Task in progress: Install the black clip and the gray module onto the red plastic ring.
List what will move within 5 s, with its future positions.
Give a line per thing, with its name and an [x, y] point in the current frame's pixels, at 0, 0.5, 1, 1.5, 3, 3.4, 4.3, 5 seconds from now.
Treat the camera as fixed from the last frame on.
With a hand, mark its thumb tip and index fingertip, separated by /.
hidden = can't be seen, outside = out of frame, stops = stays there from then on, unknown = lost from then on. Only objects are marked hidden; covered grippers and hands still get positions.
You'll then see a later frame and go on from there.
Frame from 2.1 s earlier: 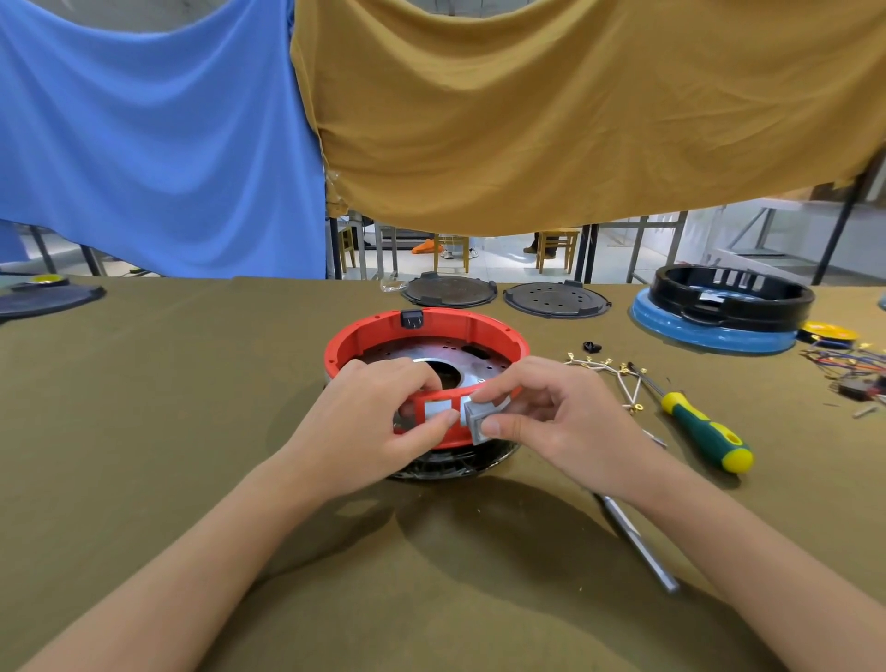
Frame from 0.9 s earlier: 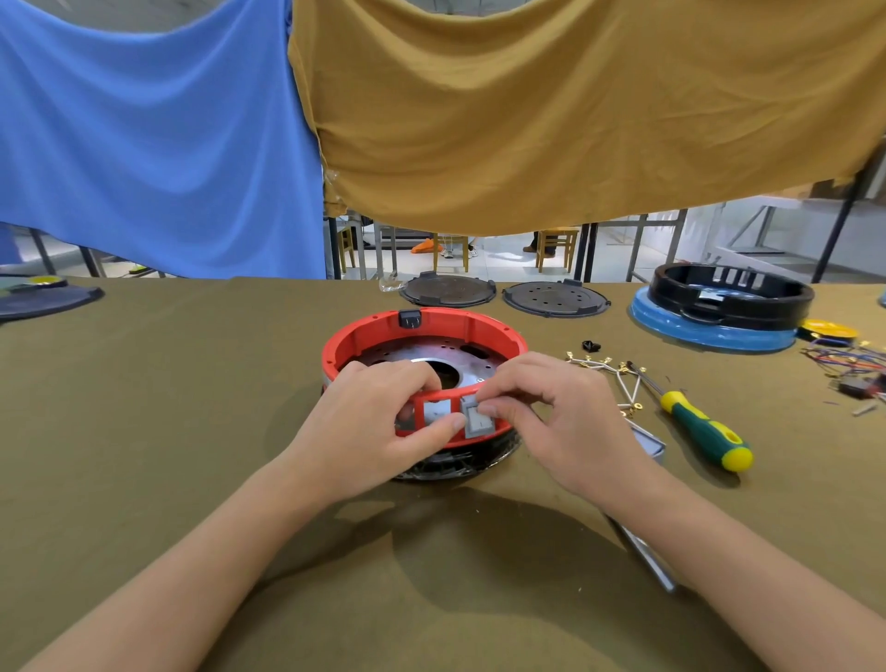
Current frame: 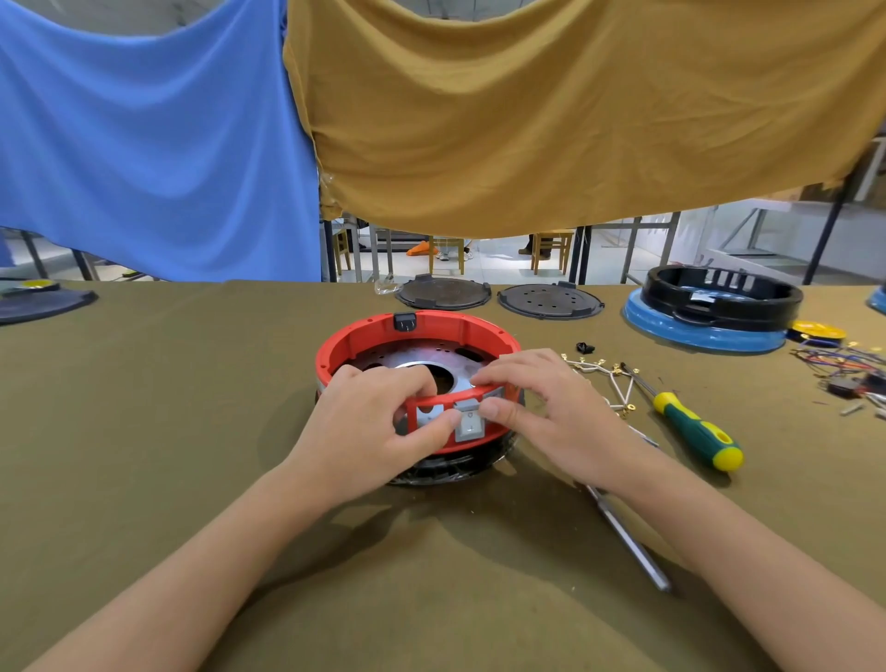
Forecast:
left hand: [455, 410]/[426, 417] [452, 402]/[422, 419] [457, 403]/[424, 419] [455, 412]/[423, 418] [449, 410]/[429, 417] [449, 406]/[427, 415] [448, 429]/[430, 414] [447, 405]/[427, 413]
right hand: [479, 402]/[467, 379] [478, 398]/[468, 386] [475, 398]/[468, 387] [476, 401]/[467, 383] [477, 403]/[461, 379] [475, 396]/[466, 387] [474, 421]/[464, 384] [476, 392]/[463, 381]

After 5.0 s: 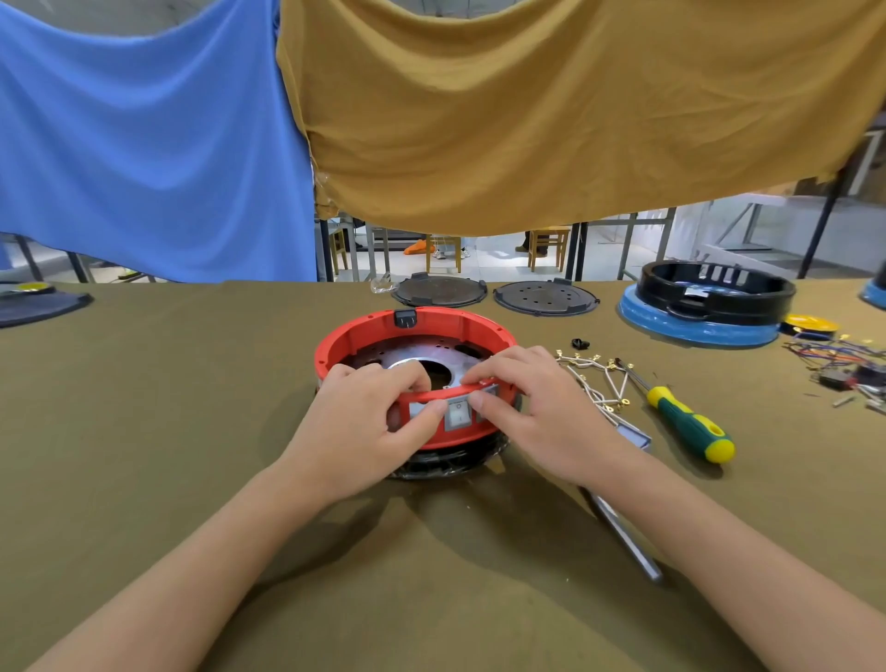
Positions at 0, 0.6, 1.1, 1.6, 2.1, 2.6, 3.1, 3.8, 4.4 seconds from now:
gray switch module: [458, 413] [481, 401] stops
gray switch module: [634, 438] [632, 443] [613, 390] [507, 367] [471, 375] [461, 382] [461, 372] [458, 373] [496, 355]
left hand: [442, 401]/[423, 410] [422, 405]/[419, 405] [419, 407]/[439, 390] [432, 404]/[444, 376] [460, 398]/[460, 361] [447, 388]/[450, 367] [448, 387]/[454, 358] [448, 384]/[445, 354] [425, 383]/[432, 386]
right hand: [471, 389]/[458, 377] [593, 415]/[595, 412] [594, 364]/[589, 366] [506, 375]/[484, 354] [483, 373]/[459, 354] [460, 406]/[447, 374] [463, 397]/[453, 360] [456, 393]/[453, 348] [500, 354]/[482, 337]

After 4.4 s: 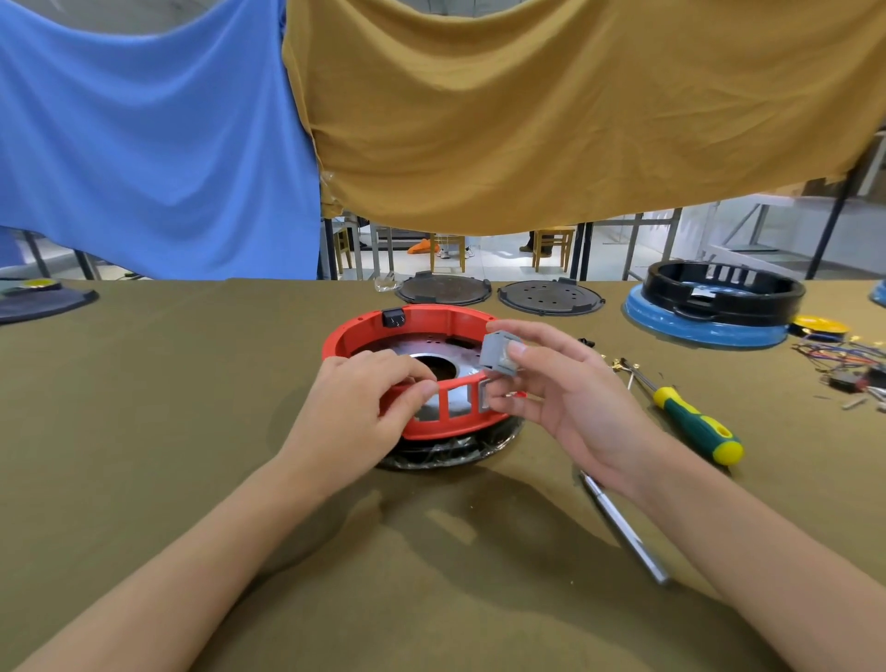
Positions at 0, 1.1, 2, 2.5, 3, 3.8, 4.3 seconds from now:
gray switch module: [501, 353] [479, 401] [470, 411] [471, 409] [469, 412] [467, 420] [466, 422]
left hand: [428, 381]/[436, 385] [431, 393]/[432, 395] [445, 400]/[437, 393] [458, 406]/[433, 400] [459, 403]/[425, 407] [451, 409]/[423, 410] [450, 407]/[427, 410]
right hand: [505, 353]/[487, 335] [492, 400]/[476, 379] [477, 412]/[470, 390] [476, 410]/[472, 388] [473, 409]/[472, 394] [477, 399]/[469, 382] [477, 400]/[468, 385]

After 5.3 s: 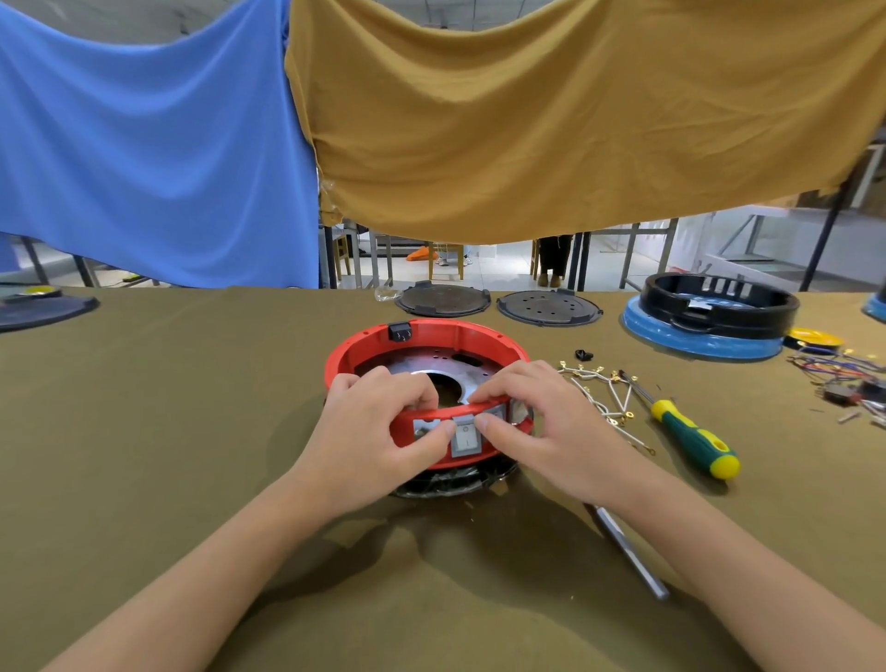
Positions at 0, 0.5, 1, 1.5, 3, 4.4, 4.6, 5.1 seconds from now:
gray switch module: [465, 435] [467, 436] [466, 437] [465, 435] [465, 433] [461, 433] [463, 434] [483, 422]
left hand: [447, 421]/[427, 424] [446, 418]/[422, 425] [445, 422]/[422, 426] [442, 420]/[421, 426] [447, 434]/[427, 427] [457, 440]/[432, 424] [441, 430]/[431, 423] [426, 415]/[447, 410]
right hand: [477, 415]/[468, 400] [474, 409]/[465, 399] [477, 413]/[463, 398] [476, 412]/[467, 401] [479, 429]/[469, 405] [471, 433]/[466, 401] [481, 415]/[467, 396] [592, 396]/[581, 392]

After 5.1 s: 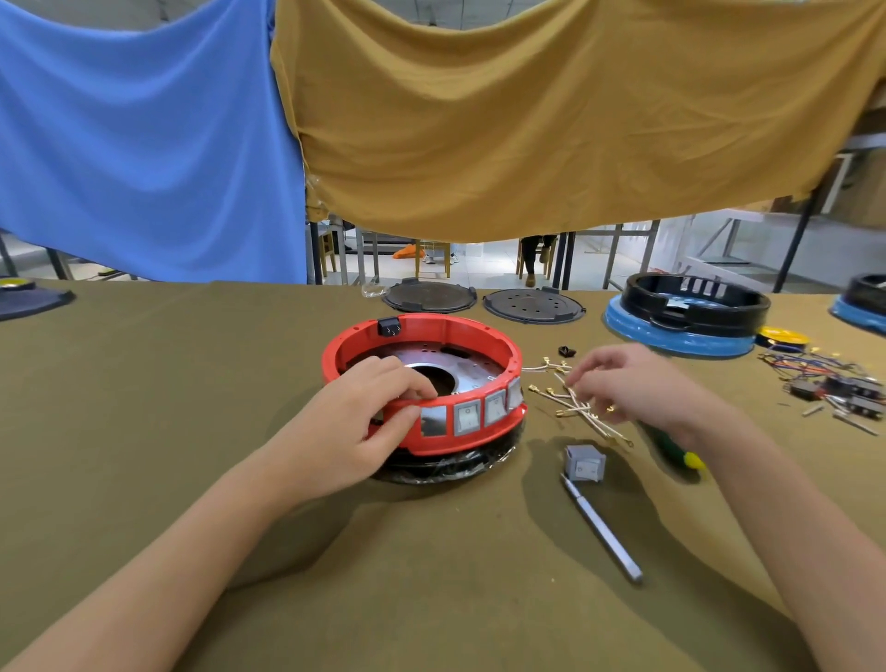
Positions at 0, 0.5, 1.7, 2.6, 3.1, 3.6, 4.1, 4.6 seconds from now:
gray switch module: [584, 464] [548, 401] [504, 372] [488, 389] [475, 405] [472, 406] [466, 408] [460, 417]
right hand: [573, 389]/[563, 386] [547, 402]/[532, 391] [519, 346]/[476, 370] [487, 401]/[481, 371] [479, 407]/[476, 386] [464, 423]/[482, 392] [448, 424]/[475, 397] [443, 437]/[465, 408]

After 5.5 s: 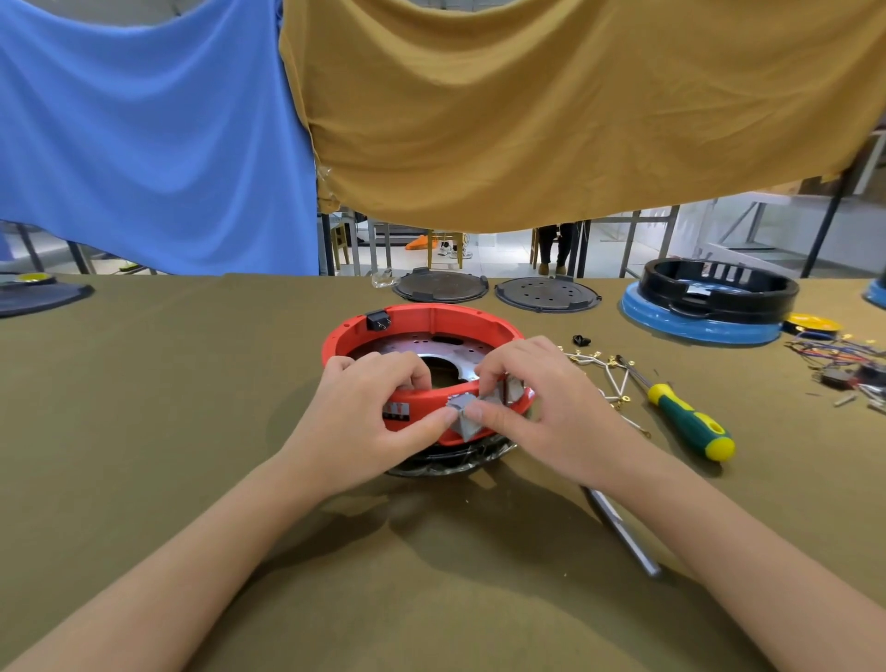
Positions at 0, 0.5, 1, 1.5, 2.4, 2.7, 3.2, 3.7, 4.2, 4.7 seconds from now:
right hand: [465, 407]/[481, 397] [468, 397]/[481, 403] [479, 399]/[460, 373] [471, 395]/[453, 376] [473, 395]/[452, 374] [474, 391]/[452, 379] [475, 392]/[454, 376] [472, 386]/[453, 378] [475, 396]/[453, 377] [473, 397]/[453, 377]

